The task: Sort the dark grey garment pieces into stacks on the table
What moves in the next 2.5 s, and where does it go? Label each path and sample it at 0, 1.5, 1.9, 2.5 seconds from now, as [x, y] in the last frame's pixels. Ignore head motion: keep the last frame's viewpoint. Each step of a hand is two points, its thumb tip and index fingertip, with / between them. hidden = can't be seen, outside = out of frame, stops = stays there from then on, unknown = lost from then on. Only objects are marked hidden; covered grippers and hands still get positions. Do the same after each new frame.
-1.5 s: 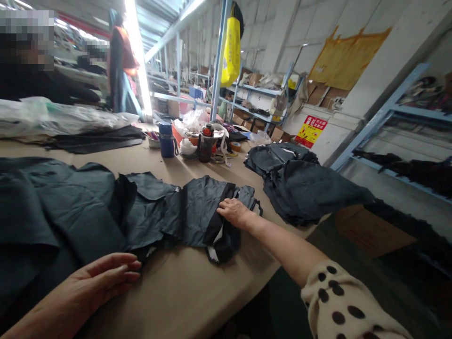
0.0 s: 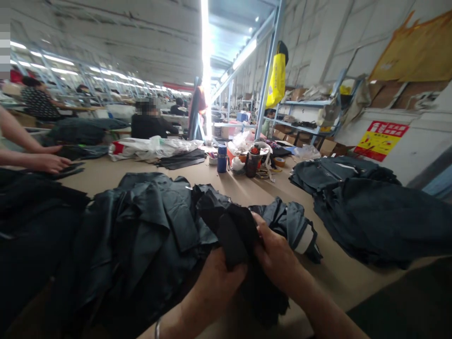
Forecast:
dark grey garment piece with pale trim: [244, 250] [210, 281] [234, 245] [398, 208]
right hand: [255, 243]/[247, 216] [230, 231]/[231, 224] [265, 233]/[270, 237] [329, 190]/[325, 186]

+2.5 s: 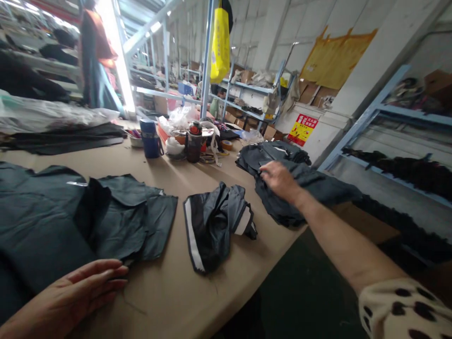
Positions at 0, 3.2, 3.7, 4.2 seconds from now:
dark grey garment piece with pale trim: [210, 224] [138, 281] [84, 329] outside
left hand: [115, 274]/[115, 266] outside outside unknown

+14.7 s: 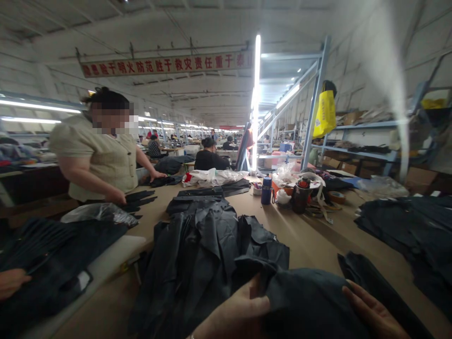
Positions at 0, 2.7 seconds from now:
dark grey garment piece: [378, 287] [347, 291]
right hand: [344, 288]/[336, 283] [358, 302]/[354, 294]

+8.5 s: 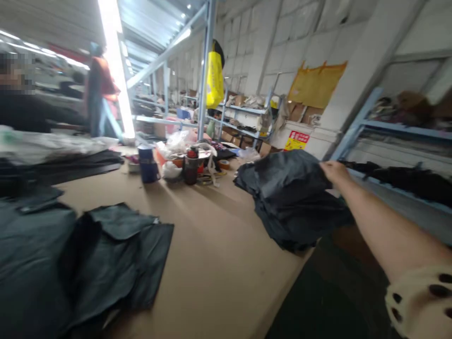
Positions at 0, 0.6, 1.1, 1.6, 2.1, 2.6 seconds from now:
dark grey garment piece: [291, 181] [221, 191] stops
loose pile of dark grey garment pieces: [56, 264] outside outside [64, 332] [86, 338] [86, 338]
right hand: [315, 160]/[310, 170] [153, 256]/[165, 246] [60, 298]/[87, 273] [124, 314]/[135, 292] [173, 297]/[184, 274] [158, 314]/[165, 289]

